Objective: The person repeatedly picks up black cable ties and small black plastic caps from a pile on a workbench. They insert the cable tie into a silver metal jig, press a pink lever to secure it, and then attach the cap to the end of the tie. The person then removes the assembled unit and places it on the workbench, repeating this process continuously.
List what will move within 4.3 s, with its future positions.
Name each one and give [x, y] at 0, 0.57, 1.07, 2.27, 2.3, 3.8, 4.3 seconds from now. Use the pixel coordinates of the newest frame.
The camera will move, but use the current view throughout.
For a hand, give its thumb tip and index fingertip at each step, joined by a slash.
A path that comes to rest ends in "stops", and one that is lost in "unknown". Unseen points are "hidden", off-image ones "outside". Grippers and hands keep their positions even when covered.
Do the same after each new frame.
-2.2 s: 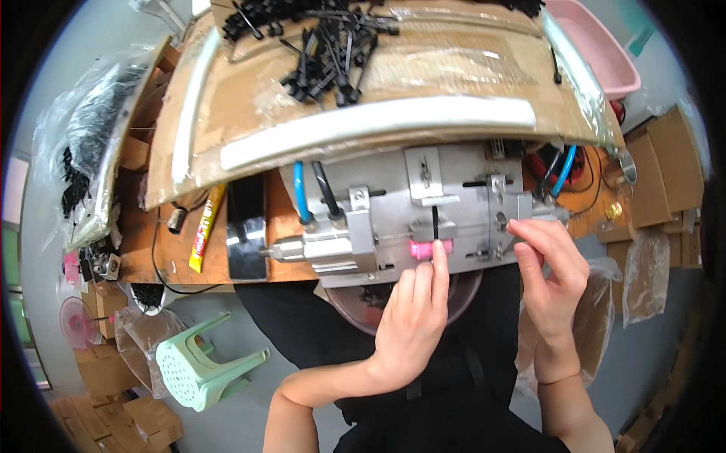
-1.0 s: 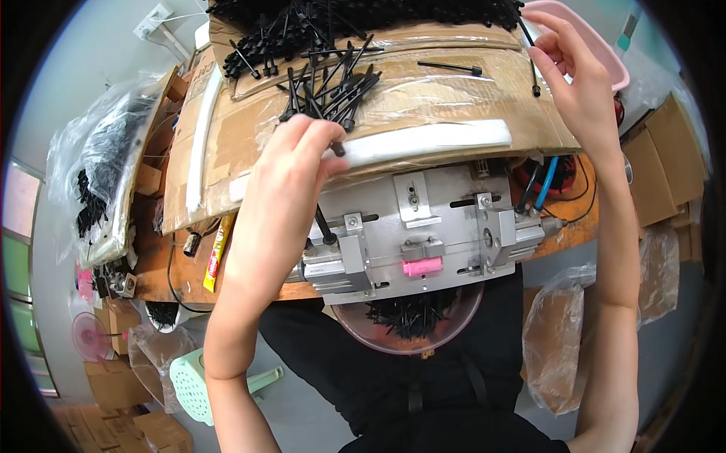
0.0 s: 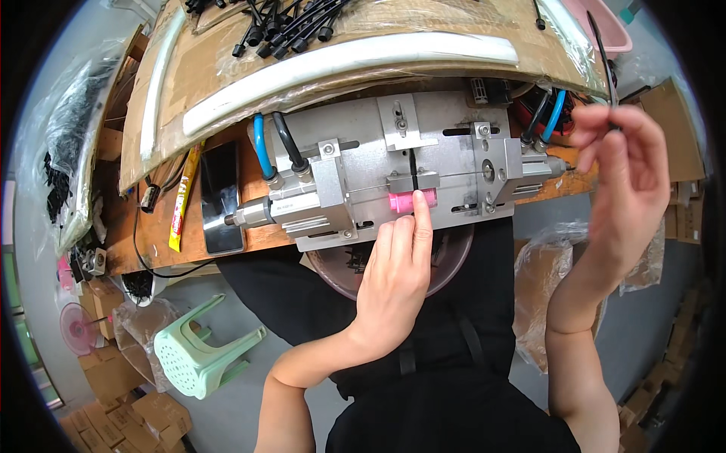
black cable tie with cap: [604, 62] [417, 189] hidden hidden hidden hidden hidden
black cable tie with cap: hidden hidden hidden hidden hidden [409, 190] [415, 228]
left hand: [405, 250]/[416, 192] [386, 282]/[391, 216] [271, 25]/outside [416, 243]/[417, 191] [416, 243]/[418, 191] [403, 260]/[415, 206] [387, 183]/[405, 131]
right hand: [597, 137]/[595, 107] [420, 247]/[417, 199] [309, 7]/outside [642, 35]/[617, 9] [648, 47]/[623, 19] outside [480, 230]/[483, 203]

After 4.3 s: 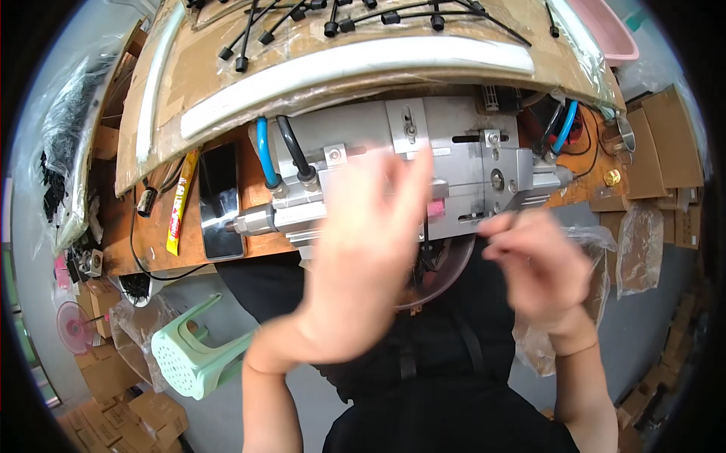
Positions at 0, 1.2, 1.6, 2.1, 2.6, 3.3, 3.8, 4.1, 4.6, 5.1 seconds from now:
black cable tie with cap: hidden [439, 198] [421, 191] [414, 211] hidden hidden hidden hidden hidden hidden
black cable tie with cap: hidden hidden [611, 68] [423, 199] hidden hidden hidden hidden hidden hidden
black cable tie with cap: [388, 12] [388, 12] [388, 12] [392, 19] [424, 194] [436, 236] hidden hidden hidden hidden
black cable tie with cap: hidden hidden hidden hidden hidden [333, 4] [418, 193] [430, 188] hidden hidden
black cable tie with cap: hidden hidden hidden hidden hidden outside outside [618, 35] [429, 202] [426, 223]
black cable tie with cap: hidden hidden hidden hidden hidden hidden [245, 25] [245, 25] [249, 16] [398, 176]
left hand: [398, 191]/[419, 138] [408, 265]/[425, 213] [422, 254]/[434, 198] [351, 44]/[352, 32] [410, 268]/[424, 211] [294, 38]/[301, 28] [405, 265]/[419, 209] [419, 256]/[433, 200] [244, 61]/[246, 51] [391, 258]/[398, 200]
right hand: [491, 242]/[499, 218] outside [575, 190]/[591, 126] [424, 258]/[426, 211] [440, 339]/[434, 330] [437, 23]/[431, 11] outside [625, 96]/[616, 66] [432, 260]/[435, 212] [423, 28]/outside

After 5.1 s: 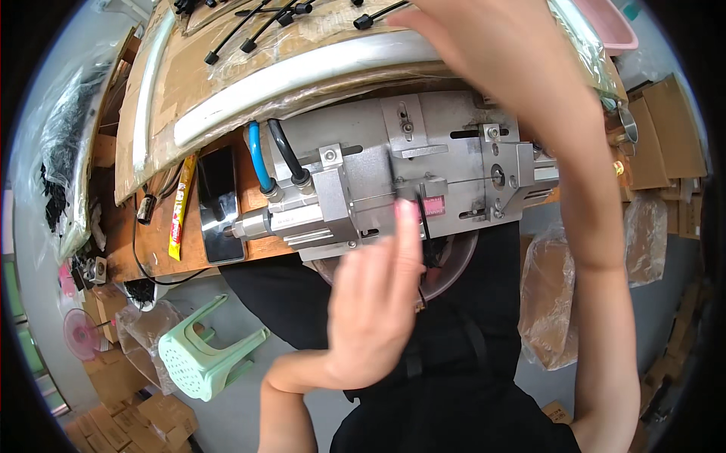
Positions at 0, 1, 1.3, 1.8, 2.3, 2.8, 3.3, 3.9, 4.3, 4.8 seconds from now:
black cable tie with cap: [388, 10] [424, 197] [426, 203] hidden hidden hidden hidden hidden hidden hidden
black cable tie with cap: [275, 19] [275, 20] [415, 190] [425, 188] hidden hidden hidden hidden hidden hidden
black cable tie with cap: [238, 28] [238, 28] [238, 28] [238, 28] [242, 38] [420, 184] [433, 209] hidden hidden hidden
black cable tie with cap: hidden hidden hidden hidden outside [607, 13] [447, 208] [425, 219] hidden hidden
black cable tie with cap: hidden hidden hidden [273, 11] [273, 11] [273, 11] [329, 83] [394, 183] [424, 187] hidden
left hand: [391, 257]/[395, 200] [246, 78]/[261, 36] [403, 269]/[411, 207] [413, 254]/[420, 196] [228, 106]/[235, 85] [418, 256]/[422, 202] [327, 32]/[314, 5] [396, 258]/[406, 211] [414, 262]/[426, 203] [292, 42]/[305, 31]
right hand: [415, 23]/outside [421, 253]/[424, 209] [442, 267]/[459, 206] [472, 230]/[488, 172] outside [603, 25]/outside [442, 263]/[449, 215] [456, 255]/[472, 194] [482, 237]/[507, 175] outside

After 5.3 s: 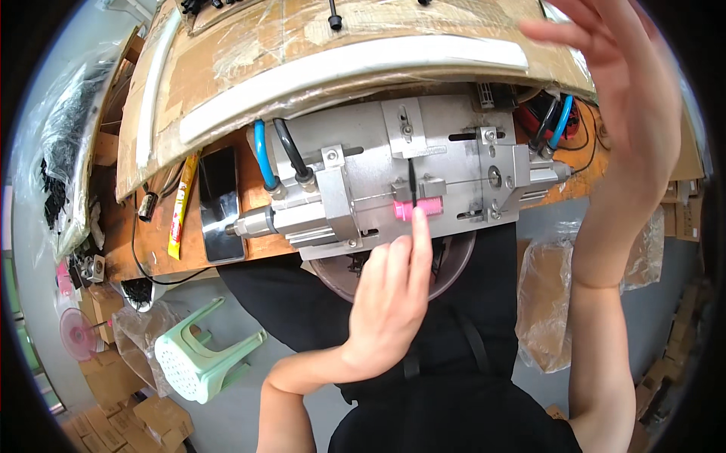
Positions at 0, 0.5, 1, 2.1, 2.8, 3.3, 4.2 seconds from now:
black cable tie with cap: hidden [495, 221] [424, 196] hidden hidden hidden hidden
black cable tie with cap: hidden hidden hidden outside [479, 79] [434, 200] hidden
left hand: [399, 264]/[413, 207] [411, 198]/[428, 132] [368, 78]/[383, 30] [423, 30]/[445, 16] [416, 181]/[460, 109] [416, 287]/[436, 227] outside

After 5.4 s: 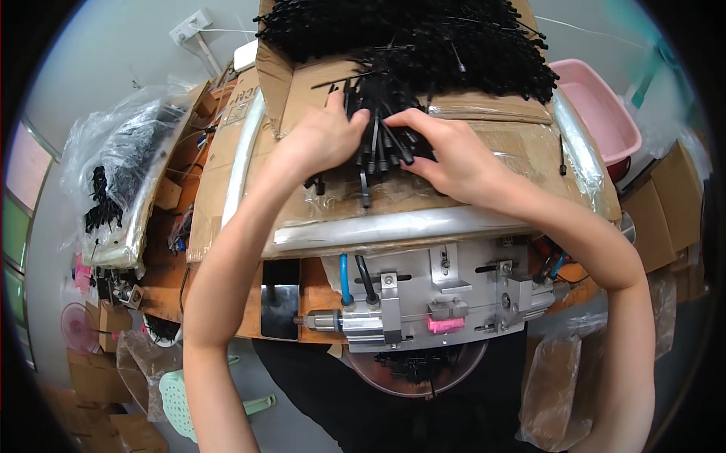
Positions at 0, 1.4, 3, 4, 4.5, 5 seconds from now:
bunch of black cable ties: [380, 130] [391, 163] stops
black cable tie with cap: hidden hidden [389, 190] [444, 303] hidden hidden
black cable tie with cap: hidden hidden hidden [347, 162] [379, 172] [433, 312]
left hand: [363, 110]/[331, 98] [356, 252]/[374, 219] [334, 211]/[342, 196] [433, 351]/[445, 313] [399, 203]/[391, 179] [426, 365]/[439, 329]
right hand: [405, 158]/[386, 122] [544, 122]/[532, 102] [489, 320]/[497, 290] unknown

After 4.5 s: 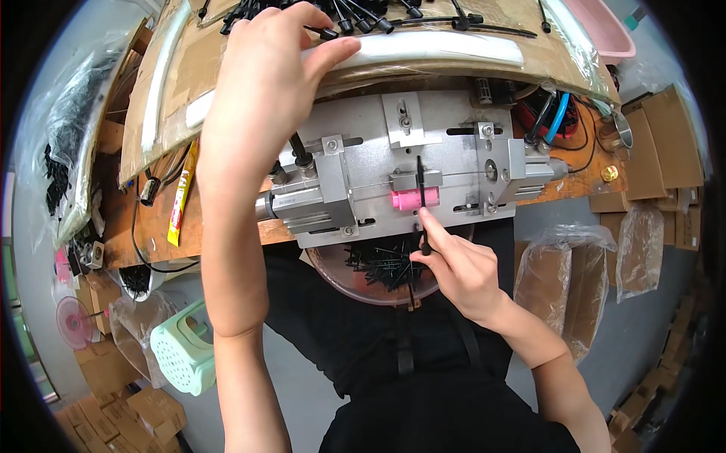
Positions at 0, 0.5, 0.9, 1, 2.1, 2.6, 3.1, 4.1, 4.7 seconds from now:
black cable tie with cap: [315, 29] [398, 187] [421, 179] [425, 179] hidden hidden hidden hidden hidden
black cable tie with cap: hidden hidden hidden hidden [420, 185] [426, 199] hidden hidden hidden
black cable tie with cap: hidden hidden hidden hidden [590, 11] [446, 194] [417, 195] hidden hidden
black cable tie with cap: hidden hidden hidden hidden hidden hidden [300, 19] [416, 209] hidden
black cable tie with cap: hidden hidden hidden hidden [422, 23] [422, 23] [422, 23] [423, 198] [428, 189]
left hand: [335, 45]/[324, 24] [395, 259]/[405, 204] [409, 247]/[424, 191] [405, 244]/[423, 186] [411, 253]/[420, 199] [391, 73]/[390, 21] [311, 74]/[319, 57] [365, 24]/[351, 13] [285, 112]/[292, 77]
right hand: [420, 253]/[426, 208] [478, 19]/outside outside outside [606, 51]/[593, 29] [445, 249]/[447, 203] [489, 130]/[477, 99] [423, 249]/[428, 206] [424, 246]/[417, 199]

